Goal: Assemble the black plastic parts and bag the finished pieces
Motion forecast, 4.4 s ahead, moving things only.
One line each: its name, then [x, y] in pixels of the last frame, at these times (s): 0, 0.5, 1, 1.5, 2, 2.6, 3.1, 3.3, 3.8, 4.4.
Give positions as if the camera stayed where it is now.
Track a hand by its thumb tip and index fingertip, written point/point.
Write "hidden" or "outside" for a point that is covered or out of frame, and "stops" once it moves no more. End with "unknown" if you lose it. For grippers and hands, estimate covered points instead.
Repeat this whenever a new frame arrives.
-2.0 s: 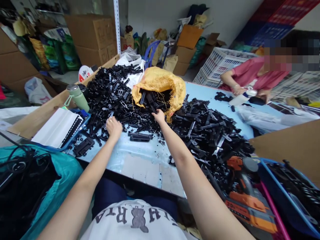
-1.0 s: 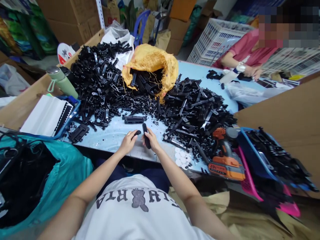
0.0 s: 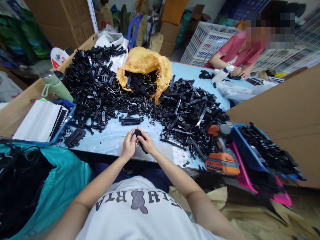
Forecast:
black slotted plastic base: [142, 141] [143, 147] [139, 151] [140, 135] [140, 135] [140, 135] [140, 135] [140, 136] [140, 135] [140, 139]
short black plastic arm: [135, 133] [131, 146] [126, 154] [143, 146] [194, 134] hidden hidden hidden hidden hidden
left hand: [135, 134]/[136, 131] [130, 144]/[127, 148] [122, 151]/[119, 156] [140, 150]/[138, 150] [155, 151]/[152, 138] [143, 147]/[141, 140] [123, 137]/[121, 132] [112, 128]/[108, 123] [103, 116]/[103, 117] [124, 141]/[124, 140]
right hand: [139, 136]/[138, 127] [144, 151]/[140, 140] [141, 159]/[135, 148] [146, 148]/[144, 145] [203, 142]/[200, 138] [288, 147]/[283, 150] [171, 120]/[169, 120] [141, 132]/[139, 131] [142, 142]/[142, 143] [131, 130]/[131, 131]

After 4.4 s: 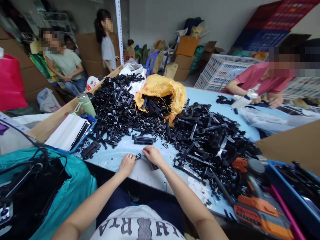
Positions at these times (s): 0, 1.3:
short black plastic arm: [138, 157] [131, 158]
right hand: [143, 151]/[143, 152] [95, 155]/[82, 137]

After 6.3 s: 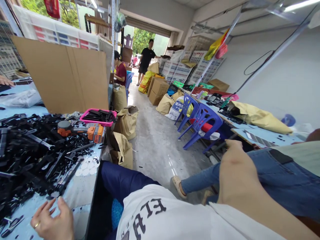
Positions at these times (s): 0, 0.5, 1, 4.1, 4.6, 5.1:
left hand: [63, 199]/[57, 200] [65, 198]/[59, 199] [64, 198]/[58, 199] [72, 226]/[69, 229] outside outside

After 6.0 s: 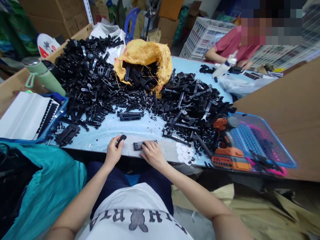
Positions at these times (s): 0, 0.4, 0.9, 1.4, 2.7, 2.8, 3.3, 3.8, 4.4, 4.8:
short black plastic arm: [121, 140] [134, 138] [140, 136] hidden hidden hidden hidden [134, 149] stops
left hand: [123, 141]/[123, 136] [135, 141]/[136, 134] [139, 139]/[141, 132] [139, 143]/[146, 140] [151, 155]/[149, 142] [150, 153]/[149, 141] [152, 141]/[152, 133] [146, 121]/[146, 120] [125, 140]/[126, 141] [130, 140]/[130, 142]
right hand: [140, 152]/[139, 143] [142, 139]/[138, 129] [142, 145]/[141, 131] [174, 120]/[171, 120] [156, 154]/[157, 150] [157, 152]/[157, 149] [156, 147]/[157, 144] [155, 119]/[156, 115] [152, 140]/[152, 139] [148, 142]/[149, 140]

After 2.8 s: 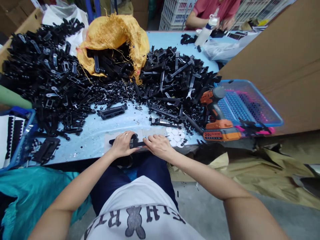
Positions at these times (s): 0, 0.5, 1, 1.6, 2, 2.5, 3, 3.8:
left hand: [139, 148]/[135, 135] [139, 134]/[138, 126] [128, 115]/[129, 114] [109, 141]/[111, 142] [114, 140]/[116, 141] [115, 141]/[117, 135] [118, 146]/[114, 148] [123, 147]/[120, 143]
right hand: [144, 145]/[145, 141] [144, 139]/[146, 135] [138, 110]/[139, 106] [138, 134]/[137, 133] [135, 137]/[136, 134] [172, 68]/[177, 59] [115, 132]/[109, 125] [129, 145]/[120, 138]

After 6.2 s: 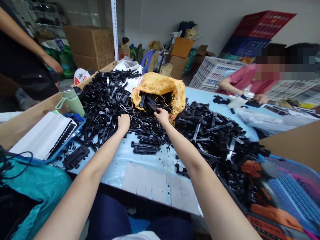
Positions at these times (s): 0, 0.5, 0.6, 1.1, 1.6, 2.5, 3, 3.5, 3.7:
black slotted plastic base: [152, 105] [165, 181] [163, 180] [164, 181] [164, 178] [163, 174] [151, 176] [167, 182] [160, 179]
short black plastic arm: hidden [136, 173] [135, 173] [152, 170] [143, 166] [157, 171] [146, 173] hidden hidden
left hand: [128, 118]/[127, 118] [133, 179]/[133, 172] [132, 180]/[131, 174] [150, 171]/[152, 166] [143, 169]/[145, 162] [157, 174]/[159, 164] [145, 177]/[146, 166] [164, 183]/[169, 181] [155, 181]/[160, 177]
right hand: [154, 113]/[155, 111] [175, 193]/[171, 180] [169, 191]/[166, 176] [164, 172]/[161, 162] [221, 133]/[226, 128] [161, 178]/[159, 162] [151, 181]/[147, 169] [213, 130]/[208, 130] [215, 131]/[211, 132]

